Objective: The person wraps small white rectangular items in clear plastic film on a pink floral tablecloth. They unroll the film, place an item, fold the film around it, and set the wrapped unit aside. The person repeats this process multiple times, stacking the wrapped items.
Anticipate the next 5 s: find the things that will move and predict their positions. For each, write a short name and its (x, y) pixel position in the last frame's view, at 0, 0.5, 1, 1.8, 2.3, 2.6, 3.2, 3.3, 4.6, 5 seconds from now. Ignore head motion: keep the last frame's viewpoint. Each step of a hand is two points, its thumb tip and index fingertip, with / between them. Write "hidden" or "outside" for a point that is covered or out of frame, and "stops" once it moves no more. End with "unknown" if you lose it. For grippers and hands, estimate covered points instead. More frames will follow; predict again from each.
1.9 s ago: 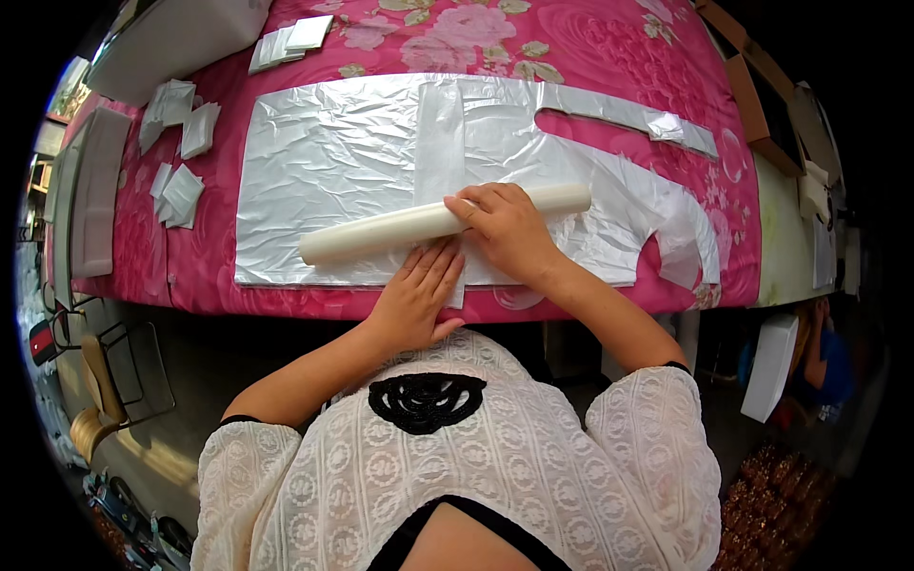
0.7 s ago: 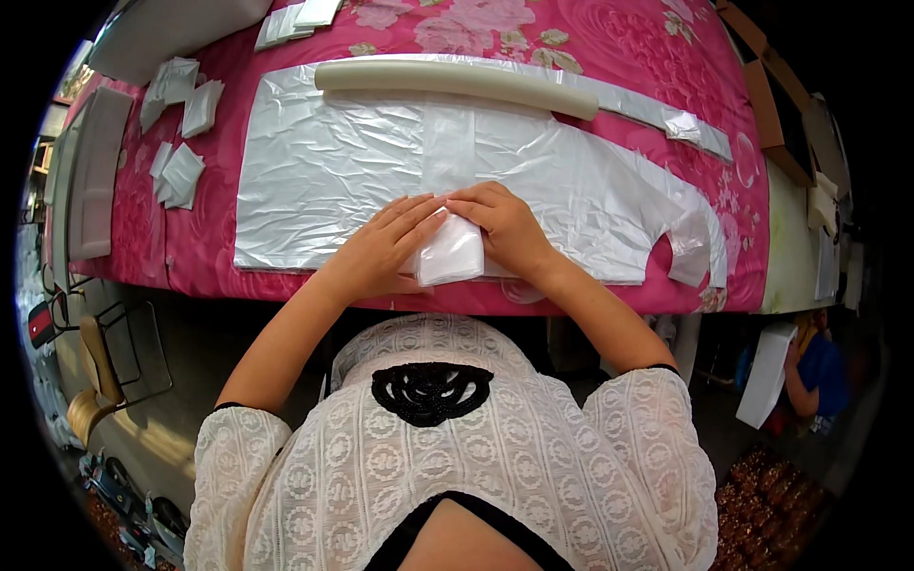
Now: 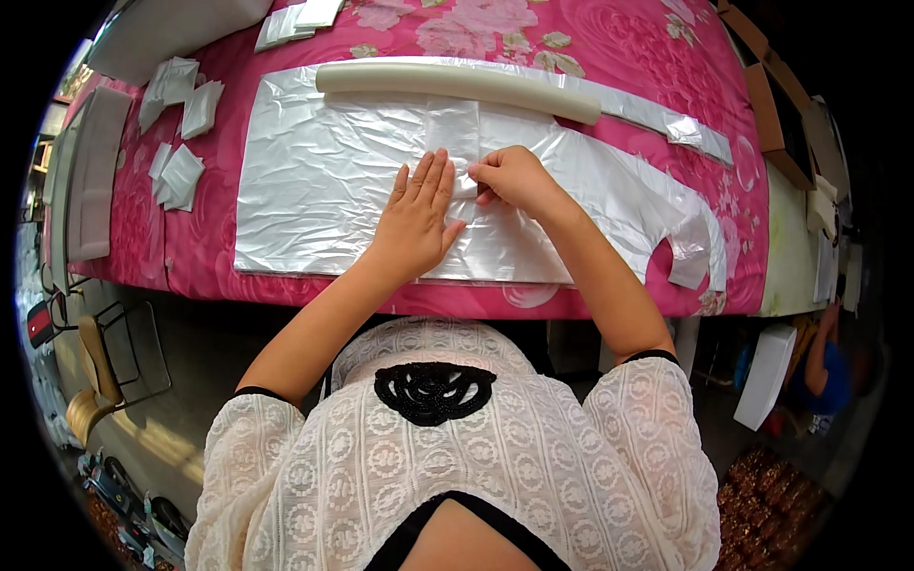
thin white plastic apron: (453, 178) (457, 163) (452, 215) (446, 170) (454, 181) (447, 178) (453, 195) (452, 196) (320, 299) (338, 172)
left hand: (457, 218)/(449, 161) (434, 185)/(447, 152) (423, 239)/(443, 204) (428, 182)/(397, 129) (472, 207)/(444, 137) (454, 199)/(440, 134) (445, 247)/(454, 176) (430, 250)/(443, 188) (335, 299)/(347, 303) (332, 189)/(329, 173)
right hand: (468, 170)/(472, 180) (478, 177)/(457, 144) (482, 221)/(459, 211) (463, 173)/(477, 188) (459, 176)/(468, 188) (447, 185)/(464, 176) (456, 186)/(468, 183) (458, 189)/(467, 185) (321, 289)/(310, 250) (359, 192)/(359, 178)

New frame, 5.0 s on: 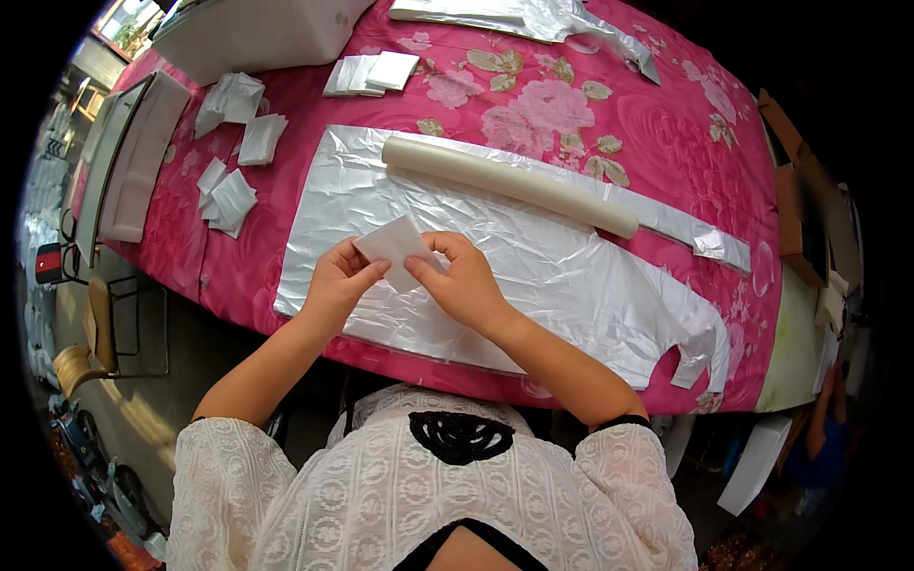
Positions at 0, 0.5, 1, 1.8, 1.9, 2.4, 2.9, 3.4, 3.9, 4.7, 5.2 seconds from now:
white plastic tube: (514, 181) (514, 181) (539, 198) (540, 299) (541, 299) (548, 303) (554, 309) (550, 305) (559, 313) stops
thin white plastic apron: (396, 251) (394, 70) (404, 70) stops
thin white plastic apron: (471, 250) (471, 250) (471, 250) (471, 250) (567, 289) (567, 295) (559, 281) (465, 235) (462, 242) (464, 247) (457, 229)
left hand: (385, 262)/(383, 244) (396, 63)/(379, 41) (436, 261)/(455, 223) (541, 350)/(557, 292) (542, 352)/(559, 294) (545, 354)/(565, 300) (568, 332)/(566, 332) (319, 242)/(320, 236) (537, 309)/(553, 268) (533, 320)/(544, 274) (528, 319)/(533, 273)
right hand: (411, 273)/(412, 258) (471, 274)/(469, 245) (549, 237)/(563, 200) (704, 334)/(726, 324) (693, 332)/(713, 317) (712, 332)/(717, 326) (539, 381)/(549, 357) (513, 399)/(547, 386) (522, 406)/(549, 398) (678, 196)/(666, 186) (358, 215)/(389, 177)

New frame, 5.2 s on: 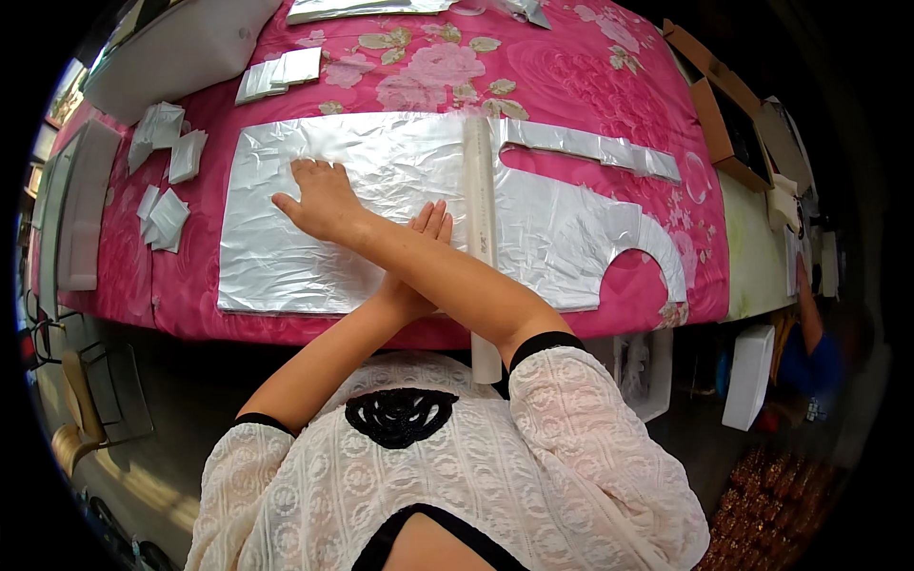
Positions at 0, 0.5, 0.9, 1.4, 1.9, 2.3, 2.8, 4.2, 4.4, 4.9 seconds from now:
white plastic tube: (481, 243) (488, 245) (372, 250) (239, 245) (236, 245) (327, 212) (367, 234) (367, 300) (343, 358) (409, 215)
thin white plastic apron: (378, 207) (370, 220) (374, 220) (256, 218) (259, 182) (343, 164) (379, 191) (443, 190) (489, 178) (419, 189)
left hand: (453, 262)/(446, 215) (338, 310)/(338, 268) (265, 309)/(266, 275) (249, 339)/(225, 318) (263, 348)/(277, 306) (350, 328)/(353, 302) (360, 327)/(366, 297) (326, 387)/(336, 377) (295, 410)/(311, 400) (380, 280)/(395, 238)
right hand: (273, 201)/(296, 163) (487, 282)/(476, 245) (328, 371)/(308, 345) (233, 278)/(217, 244) (195, 213)/(217, 189) (292, 213)/(309, 197) (341, 224)/(354, 211) (500, 119)/(500, 124) (550, 113)/(549, 116) (450, 116)/(451, 121)

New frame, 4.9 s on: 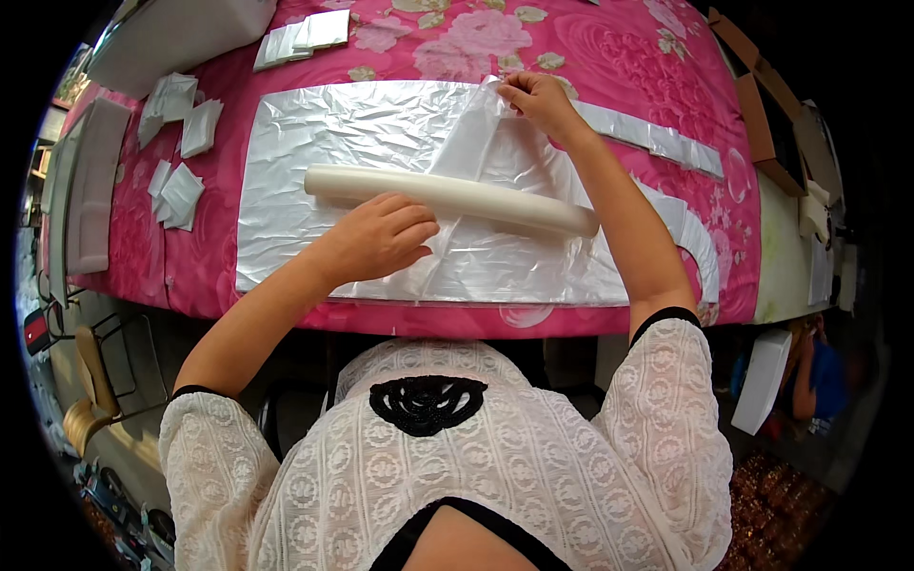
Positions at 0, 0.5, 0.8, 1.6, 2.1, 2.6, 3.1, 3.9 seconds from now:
white plastic tube: (451, 194) (455, 197) (596, 159) (470, 104) (467, 111) stops
thin white plastic apron: (460, 164) (454, 180) (458, 190) (444, 212) (444, 234) (444, 240) (449, 202) (451, 190)
left hand: (416, 262)/(435, 217) (445, 337)/(455, 269) (447, 338)/(459, 269) (436, 338)/(459, 299) (419, 333)/(423, 323) (414, 267)/(433, 235) (446, 250)/(440, 192) (432, 227)/(441, 189)
right hand: (498, 89)/(498, 94) (464, 200)/(460, 164) (582, 175)/(592, 143) (482, 118)/(468, 86) (475, 280)/(446, 257) (469, 254)/(456, 237) (462, 198)/(470, 219) (475, 206)/(455, 176)

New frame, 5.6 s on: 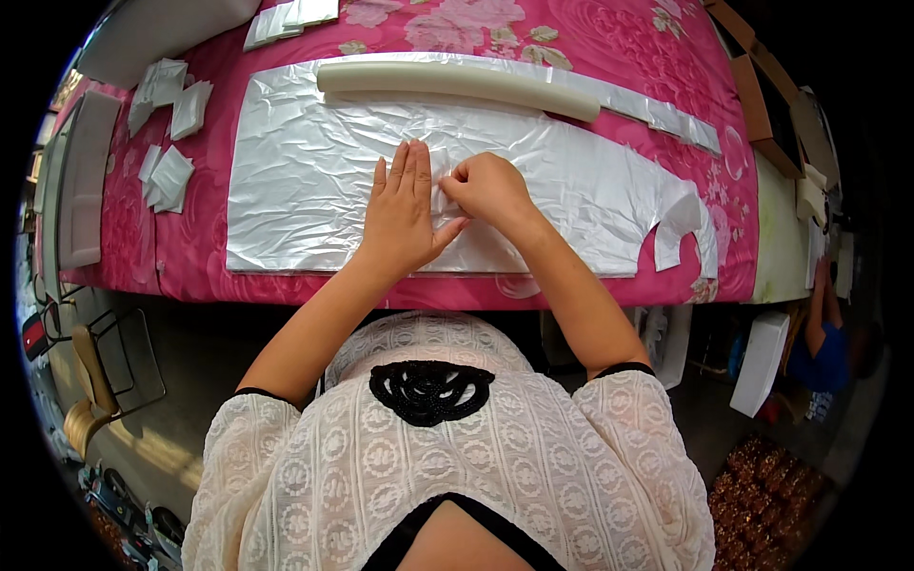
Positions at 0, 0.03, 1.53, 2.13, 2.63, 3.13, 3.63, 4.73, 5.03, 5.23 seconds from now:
white plastic tube: (460, 80) (460, 80) (460, 80) (460, 80) (468, 115) (498, 182) (507, 191) (533, 191) (509, 195) (516, 199)
thin white plastic apron: (434, 193) (435, 193) (357, 233) (319, 20) (316, 8) stops
thin white plastic apron: (371, 171) (371, 171) (371, 171) (371, 171) (371, 171) (371, 171) (371, 171) (529, 207) (436, 174) (429, 168)
left hand: (464, 219)/(420, 145) (464, 222)/(419, 146) (347, 216)/(339, 191) (324, 5)/outside (406, 163)/(410, 107) (512, 243)/(518, 178) (514, 248)/(526, 189) (398, 188)/(404, 194) (279, 182)/(281, 186) (295, 150)/(293, 125)
right hand: (447, 186)/(456, 199) (446, 188)/(457, 199) (374, 236)/(374, 229) (443, 231)/(434, 205) (500, 167)/(504, 125) (637, 206)/(658, 187) (598, 198)/(617, 170) (496, 312)/(517, 290) (493, 312)/(520, 303) (501, 314)/(522, 311)

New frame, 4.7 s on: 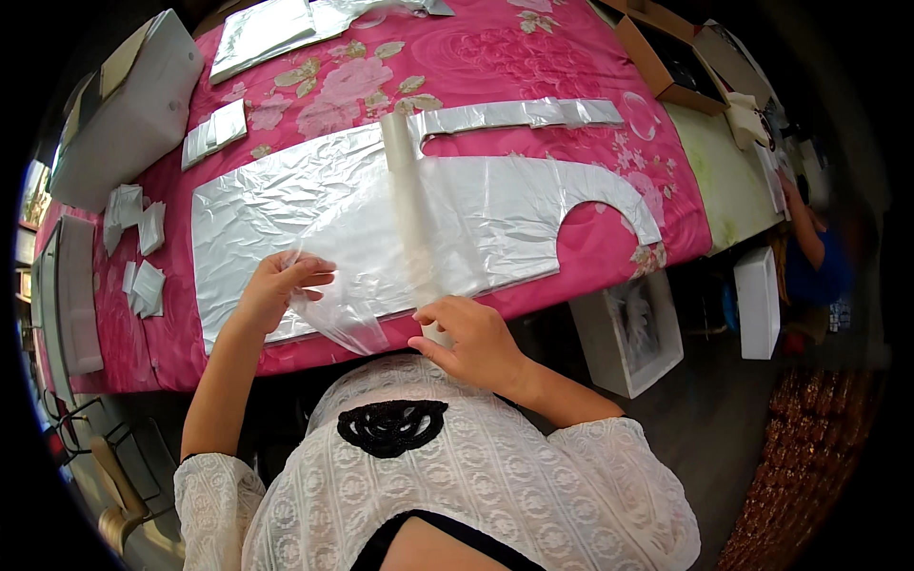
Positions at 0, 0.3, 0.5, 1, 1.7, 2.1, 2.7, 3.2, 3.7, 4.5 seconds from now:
white plastic tube: (414, 228) (414, 238) (423, 240) (428, 240) (429, 241) (429, 241) (439, 236) (323, 265) (270, 283) (251, 254)
thin white plastic apron: (393, 243) (350, 239) (340, 236) (347, 239) (342, 239) (337, 246) (342, 236) (316, 234) (267, 243) (251, 208)
left hand: (313, 260)/(324, 263) (232, 278)/(235, 281) (237, 249)/(230, 229) (410, 251)/(402, 208) (411, 254)/(403, 210) (416, 259)/(405, 218) (418, 254)/(408, 207) (221, 304)/(206, 279) (255, 377)/(227, 359) (241, 371)/(259, 341)
right hand: (413, 341)/(427, 317) (428, 344)/(456, 330) (436, 344)/(462, 337) (444, 341)/(464, 335) (478, 101)/(470, 98) (277, 201)/(291, 174) (431, 248)/(415, 214) (275, 373)/(261, 362) (237, 302)/(216, 276) (191, 231)/(205, 205)

